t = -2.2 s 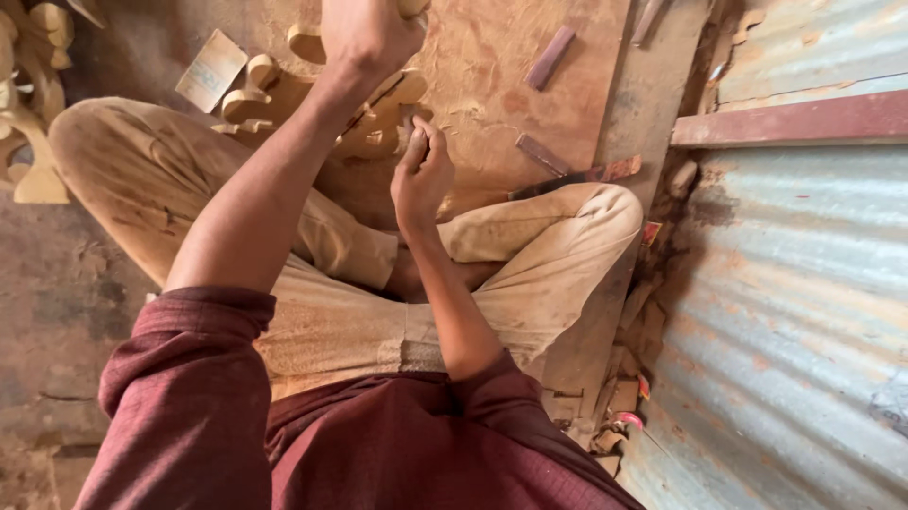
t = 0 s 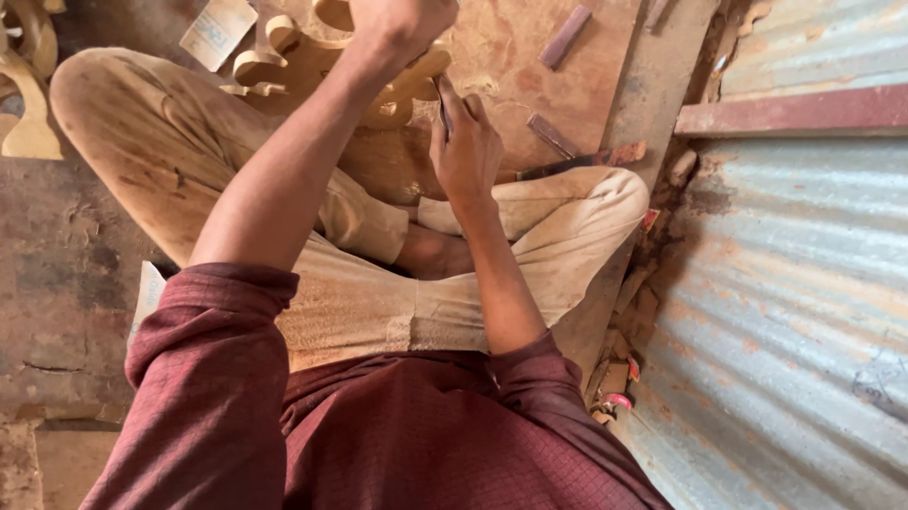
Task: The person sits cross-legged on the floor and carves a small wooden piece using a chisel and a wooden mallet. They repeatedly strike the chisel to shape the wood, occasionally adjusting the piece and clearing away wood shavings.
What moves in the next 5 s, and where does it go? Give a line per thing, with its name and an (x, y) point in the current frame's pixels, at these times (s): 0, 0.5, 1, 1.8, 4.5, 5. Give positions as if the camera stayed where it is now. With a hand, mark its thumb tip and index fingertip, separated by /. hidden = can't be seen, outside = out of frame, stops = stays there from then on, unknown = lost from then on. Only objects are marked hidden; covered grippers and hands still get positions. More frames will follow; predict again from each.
thin dark sanding stick: (443, 108) (443, 98) (443, 98) (466, 84) (441, 103) (438, 102)
right hand: (442, 116)/(446, 78) (436, 107)/(453, 61) (441, 119)/(448, 71) (459, 109)/(465, 63) (438, 119)/(447, 72) (429, 118)/(452, 57)

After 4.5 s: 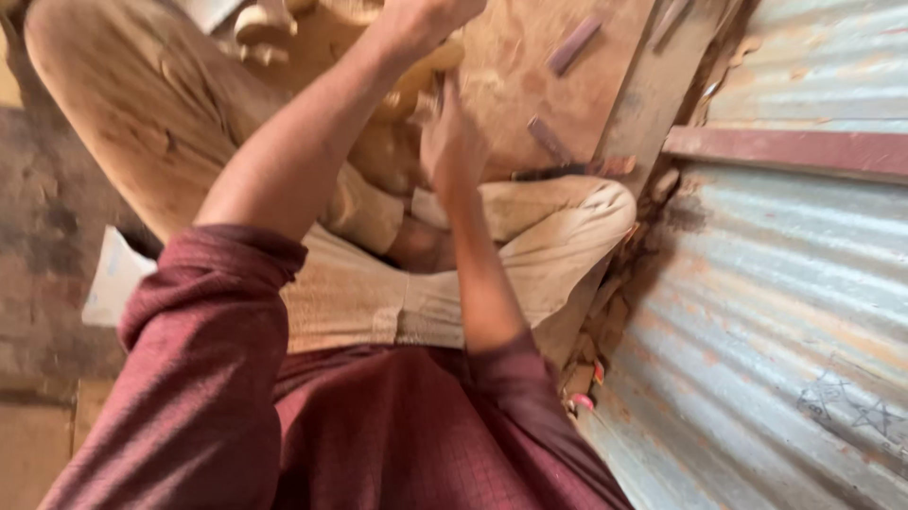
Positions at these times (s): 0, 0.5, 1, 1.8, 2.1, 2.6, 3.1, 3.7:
ornate carved wooden piece: hidden hidden (348, 38) (368, 40) (368, 43) (353, 43) (351, 41) (346, 38)
thin dark sanding stick: (441, 93) (439, 92) (439, 101) (448, 75) (456, 74) (434, 89) (444, 74) (442, 70)
right hand: (436, 109)/(450, 63) (428, 107)/(458, 49) (422, 114)/(459, 73) (421, 103)/(472, 65) (421, 94)/(478, 57) (418, 97)/(473, 58) (417, 99)/(470, 57) (414, 92)/(470, 55)

